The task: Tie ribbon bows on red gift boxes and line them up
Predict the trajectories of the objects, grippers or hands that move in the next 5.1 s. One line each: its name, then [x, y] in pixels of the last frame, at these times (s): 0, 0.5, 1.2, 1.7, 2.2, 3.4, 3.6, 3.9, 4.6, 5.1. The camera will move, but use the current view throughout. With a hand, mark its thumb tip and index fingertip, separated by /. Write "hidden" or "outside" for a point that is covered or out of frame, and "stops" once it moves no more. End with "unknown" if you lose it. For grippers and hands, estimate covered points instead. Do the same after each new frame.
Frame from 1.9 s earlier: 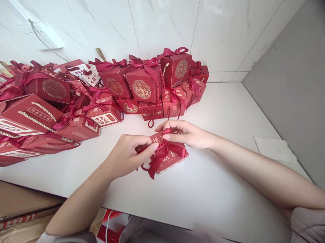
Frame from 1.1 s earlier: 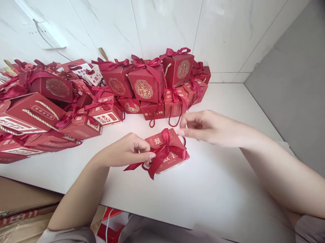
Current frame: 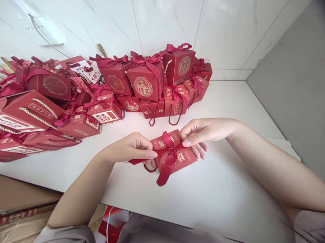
red gift box with ribbon bow and cord handles: [173, 153] [173, 154] [175, 154] [174, 156] [174, 158] [175, 159] [175, 159] [172, 157] [171, 160] [167, 156]
left hand: [157, 156]/[151, 167] [158, 162]/[151, 170] [160, 157]/[157, 170] [159, 172]/[151, 181] [155, 170]/[151, 178] [151, 178]/[140, 176] [147, 185]/[142, 183] [143, 169]/[138, 168] [161, 152]/[156, 155] [155, 148]/[146, 152]
right hand: [182, 147]/[194, 147] [183, 150]/[195, 149] [182, 150]/[192, 159] [182, 150]/[194, 158] [186, 155]/[196, 156] [186, 153]/[199, 155] [186, 151]/[198, 152] [181, 146]/[190, 149] [183, 157]/[193, 157] [182, 152]/[190, 151]

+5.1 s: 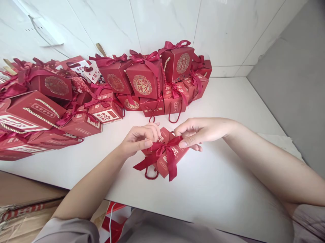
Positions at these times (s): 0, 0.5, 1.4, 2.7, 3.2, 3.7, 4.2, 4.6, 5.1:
red gift box with ribbon bow and cord handles: [166, 153] [165, 152] [162, 153] [163, 143] [166, 149] [166, 148] [164, 149] stops
left hand: [154, 145]/[145, 149] [157, 142]/[155, 139] [156, 137]/[156, 136] [155, 130]/[155, 132] [159, 140]/[158, 137] [159, 141]/[158, 139] [156, 141]/[154, 142] stops
right hand: [180, 149]/[189, 147] [177, 144]/[191, 146] [191, 176]/[205, 172] [177, 143]/[186, 144] [186, 148]/[195, 148] [183, 157]/[200, 158] [189, 156]/[200, 162] [200, 151]/[206, 152] [188, 155]/[192, 158]

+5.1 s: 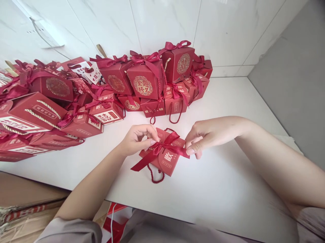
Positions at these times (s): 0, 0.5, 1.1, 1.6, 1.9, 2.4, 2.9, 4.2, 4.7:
left hand: [156, 141]/[157, 143] [163, 152]/[163, 140] [158, 145]/[163, 138] [157, 136]/[161, 135] [157, 135]/[160, 133] [157, 136]/[161, 135] [156, 137]/[159, 136] [158, 142]/[159, 136] [161, 155]/[163, 133]
right hand: [190, 155]/[193, 158] [197, 149]/[199, 150] [174, 140]/[168, 146] [174, 137]/[177, 142] [174, 142]/[180, 147] [174, 138]/[181, 149] [172, 140]/[182, 148] [172, 139]/[182, 148] [170, 122]/[179, 146]

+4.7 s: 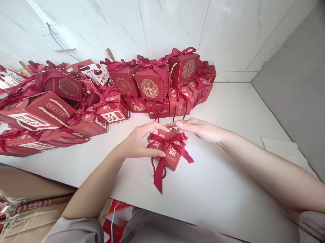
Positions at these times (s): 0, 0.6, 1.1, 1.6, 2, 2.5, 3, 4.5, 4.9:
red gift box with ribbon bow and cord handles: [167, 148] [173, 157] [163, 149] [158, 138] [158, 139] [160, 138] [159, 138] [164, 131] [174, 131]
left hand: [165, 154]/[168, 133] [175, 157]/[171, 143] [160, 128]/[158, 129] [158, 126]/[153, 128] [158, 128]/[155, 130] [159, 128]/[157, 130] [155, 122]/[156, 128] [157, 115]/[163, 111] unknown
right hand: [177, 123]/[184, 146] [176, 123]/[189, 148] [177, 114]/[177, 120] [175, 126]/[176, 130] [175, 138]/[183, 140] [194, 148]/[202, 147] [176, 152]/[170, 138] [179, 142]/[178, 115] [184, 139]/[177, 121]

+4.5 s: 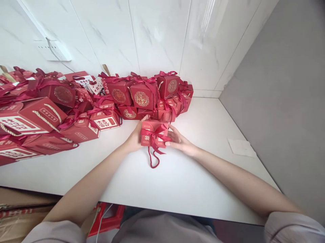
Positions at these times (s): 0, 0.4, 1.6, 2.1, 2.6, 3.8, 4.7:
red gift box with ribbon bow and cord handles: [154, 134] [162, 134] [159, 134] [158, 133] [160, 132] [161, 132] [164, 127]
right hand: [166, 142]/[166, 122] [170, 139]/[165, 126] [171, 140]/[165, 126] [171, 134]/[164, 125] [169, 144]/[165, 124] [169, 145]/[167, 122] [173, 136]/[166, 125]

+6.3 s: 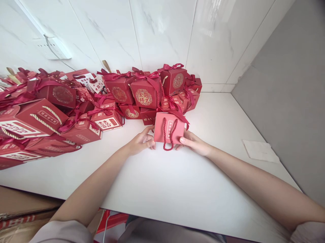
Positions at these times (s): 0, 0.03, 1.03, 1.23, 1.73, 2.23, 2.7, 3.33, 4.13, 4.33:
left hand: [153, 143]/[158, 131] [153, 143]/[158, 131] [154, 143]/[157, 131] [154, 142]/[157, 131] [154, 143]/[157, 130] [154, 142]/[157, 130] [154, 142]/[157, 131] [154, 143]/[158, 130] [161, 135]/[163, 126] [158, 136]/[161, 125]
right hand: [178, 139]/[171, 128] [178, 139]/[171, 128] [178, 139]/[171, 128] [178, 139]/[171, 128] [178, 139]/[170, 128] [178, 139]/[170, 128] [178, 139]/[170, 128] [178, 139]/[170, 128] [176, 143]/[177, 122] [176, 139]/[176, 120]

